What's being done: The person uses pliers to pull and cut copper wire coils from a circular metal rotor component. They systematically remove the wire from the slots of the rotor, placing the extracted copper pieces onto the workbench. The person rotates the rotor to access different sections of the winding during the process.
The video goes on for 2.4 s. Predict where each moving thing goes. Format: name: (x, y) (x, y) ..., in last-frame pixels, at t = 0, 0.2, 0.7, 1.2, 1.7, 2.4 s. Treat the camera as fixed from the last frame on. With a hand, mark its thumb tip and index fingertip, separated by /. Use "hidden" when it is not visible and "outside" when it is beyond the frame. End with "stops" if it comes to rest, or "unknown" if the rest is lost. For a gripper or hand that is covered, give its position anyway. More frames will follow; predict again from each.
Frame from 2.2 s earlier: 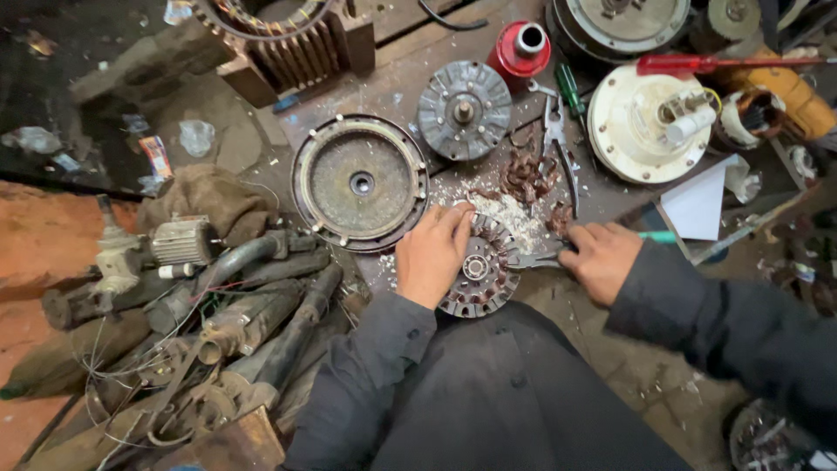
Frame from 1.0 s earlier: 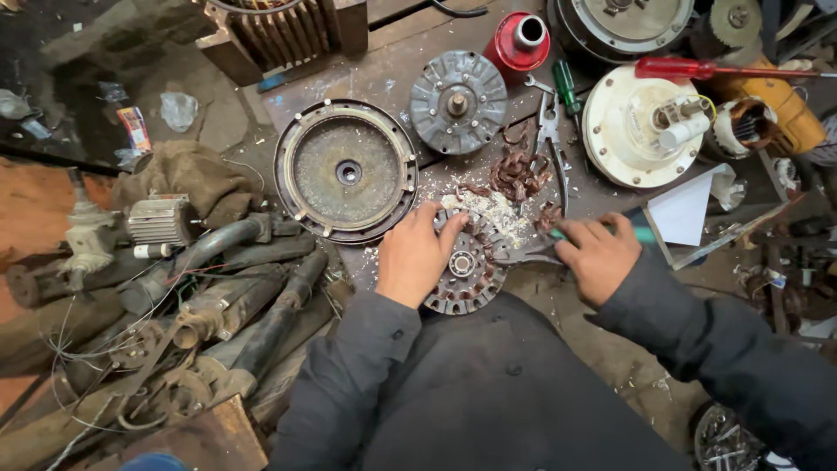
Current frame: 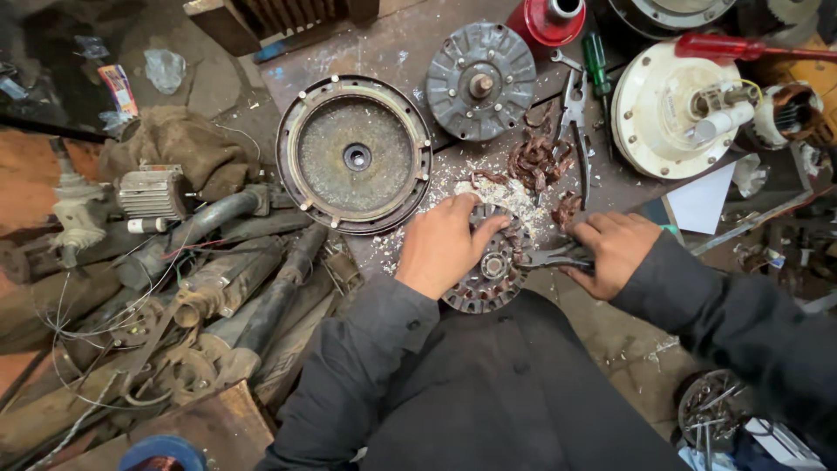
slotted metal rotor with copper windings: (490, 264) (493, 271) (480, 263) (478, 258) (472, 250) (475, 248)
green-handled cutting pliers: (565, 255) (568, 257) (566, 258) (554, 252) (565, 249) (562, 238)
left hand: (504, 221)/(471, 208) (511, 228)/(479, 211) (497, 218)/(464, 204) (492, 212)/(463, 197) (463, 204)/(434, 197) (461, 202)/(434, 202)
right hand: (569, 270)/(577, 235) (573, 262)/(571, 238) (596, 278)/(581, 259) (570, 263)/(549, 249) (585, 276)/(571, 249) (571, 257)/(568, 217)

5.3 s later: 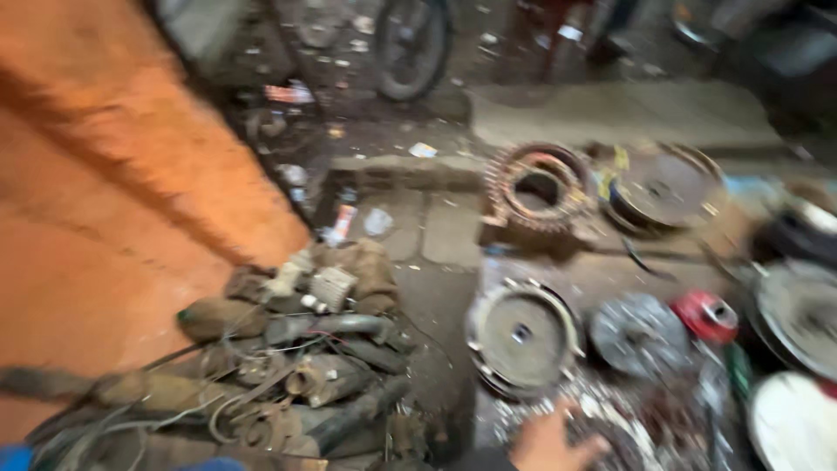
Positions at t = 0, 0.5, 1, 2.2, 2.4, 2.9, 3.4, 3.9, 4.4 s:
slotted metal rotor with copper windings: (600, 445) (609, 466) (641, 467) (617, 450) (621, 463) (614, 455) (621, 470) outside outside
green-handled cutting pliers: hidden outside (809, 449) outside outside outside outside outside outside
left hand: (606, 447)/(576, 404) (600, 429)/(602, 402) (651, 427)/(646, 366) (656, 396)/(652, 389) (662, 391)/(637, 386) (681, 415)/(632, 404) (674, 443)/(632, 422) (670, 432)/(633, 420) (663, 445)/(610, 437)

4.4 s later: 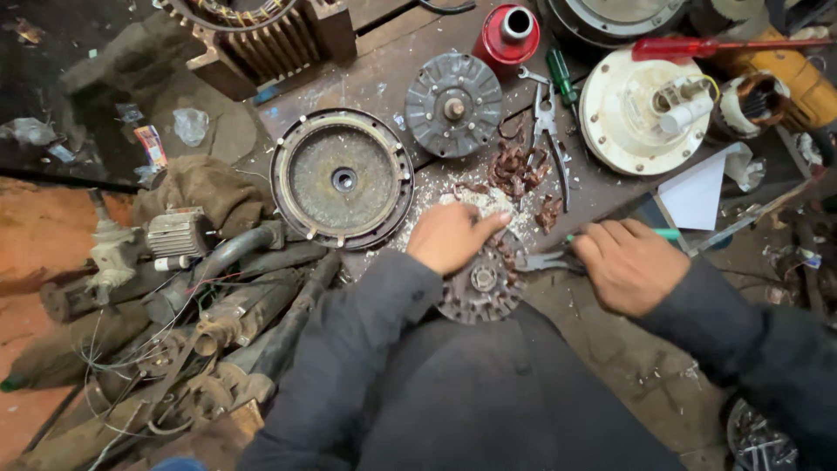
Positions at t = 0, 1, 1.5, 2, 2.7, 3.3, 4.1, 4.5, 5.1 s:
green-handled cutting pliers: (569, 256) (567, 258) (567, 257) (572, 272) (564, 278) (569, 273) (573, 254) (565, 250) (560, 246)
left hand: (508, 216)/(472, 232) (508, 214)/(473, 226) (514, 221)/(477, 230) (513, 223)/(480, 233) (516, 226)/(481, 235) (483, 211)/(458, 230) (488, 208)/(464, 221) (479, 204)/(456, 223) (479, 206)/(457, 224)
right hand: (593, 262)/(585, 247) (595, 266)/(581, 247) (569, 272)/(582, 235) (609, 279)/(594, 241) (599, 288)/(571, 268) (587, 293)/(579, 275) (591, 259)/(593, 239) (595, 266)/(577, 248) (574, 252)/(562, 229)

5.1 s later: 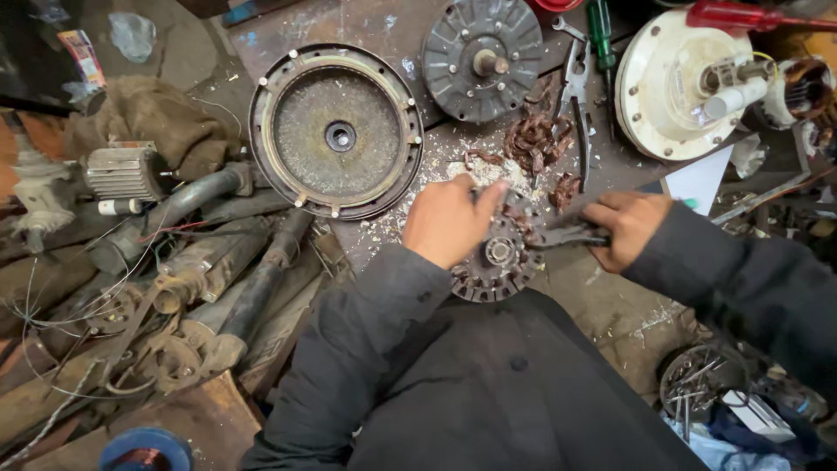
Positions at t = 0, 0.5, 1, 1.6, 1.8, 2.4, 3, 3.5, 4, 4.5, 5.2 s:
green-handled cutting pliers: (577, 235) (584, 242) (568, 259) (595, 258) (596, 255) (583, 241) (588, 249) (580, 252) (580, 242) (573, 239) (572, 247)
left hand: (502, 186)/(471, 203) (489, 187)/(461, 203) (509, 200)/(475, 209) (475, 199)/(480, 179) (470, 200)/(477, 191) (519, 204)/(484, 202) (510, 199)/(487, 196) (514, 200)/(489, 196) (516, 208)/(492, 203) stops
right hand: (591, 243)/(582, 218) (634, 259)/(604, 239) (607, 280)/(581, 267) (635, 289)/(610, 254) (615, 282)/(606, 254) (573, 261)/(592, 223) (622, 260)/(605, 220) (607, 278)/(601, 262) (607, 248)/(588, 208) (596, 255)/(593, 228) (607, 263)/(570, 237)

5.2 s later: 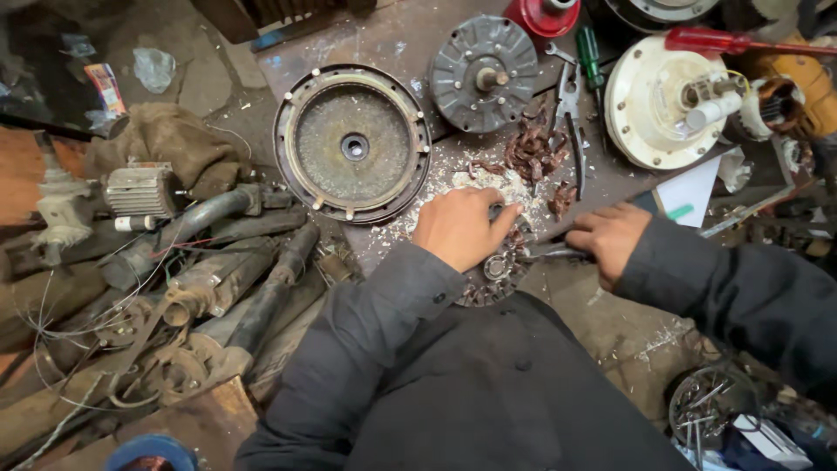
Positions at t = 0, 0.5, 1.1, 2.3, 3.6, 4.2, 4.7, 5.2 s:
slotted metal rotor with copper windings: (494, 262) (485, 253) (483, 253) (486, 251) (510, 272) (518, 257) (495, 245) (506, 255)
green-handled cutting pliers: (570, 247) (567, 241) (566, 240) (573, 244) (631, 226) (612, 181) (681, 147) (629, 179)
left hand: (518, 208)/(497, 206) (502, 197)/(488, 195) (497, 195)/(482, 191) (483, 192)/(465, 194) (520, 232)/(518, 163) (537, 214)/(521, 207) (508, 172)/(490, 163) (540, 206)/(503, 160)
right hand: (605, 262)/(568, 238) (600, 259)/(574, 238) (600, 266)/(572, 243) (593, 257)/(591, 224) (661, 219)/(620, 178) (656, 191)/(618, 198) (741, 161)/(696, 163) (681, 188)/(644, 195)

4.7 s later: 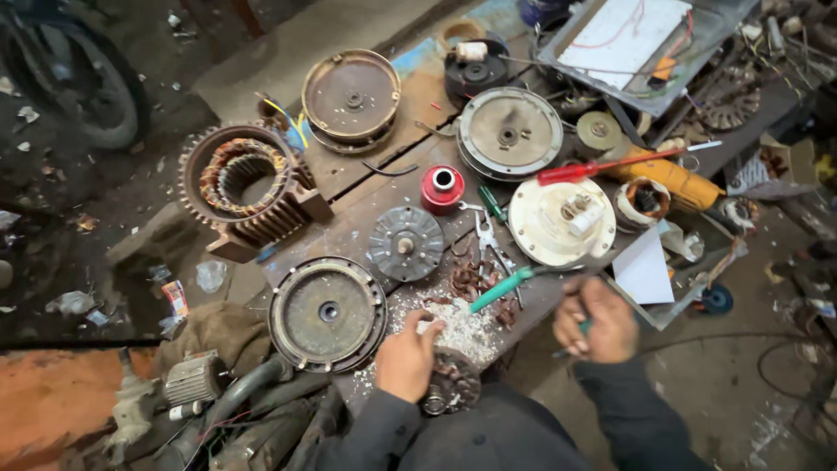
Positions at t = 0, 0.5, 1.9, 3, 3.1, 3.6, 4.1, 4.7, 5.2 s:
slotted metal rotor with copper windings: (445, 385) (459, 392) (443, 358) (451, 365) (451, 369) (455, 375) (453, 373) stops
green-handled cutting pliers: (556, 281) (531, 311) (602, 318) (522, 357) (526, 364) (524, 349) (524, 354) (521, 358) (525, 361)
left hand: (439, 324)/(429, 319) (474, 344)/(443, 313) (449, 314)/(435, 313) (454, 314)/(448, 317) (458, 319)/(451, 319) (460, 321)/(448, 325) (456, 321)/(443, 328) (451, 322)/(441, 327) (446, 321)/(438, 325)
right hand: (599, 284)/(572, 290) (570, 310)/(546, 321) (628, 322)/(617, 333) (550, 382)/(520, 355) (559, 388)/(527, 360) (550, 354)/(519, 320) (543, 355)/(520, 334) (559, 359)/(524, 340) (551, 366)/(520, 356)

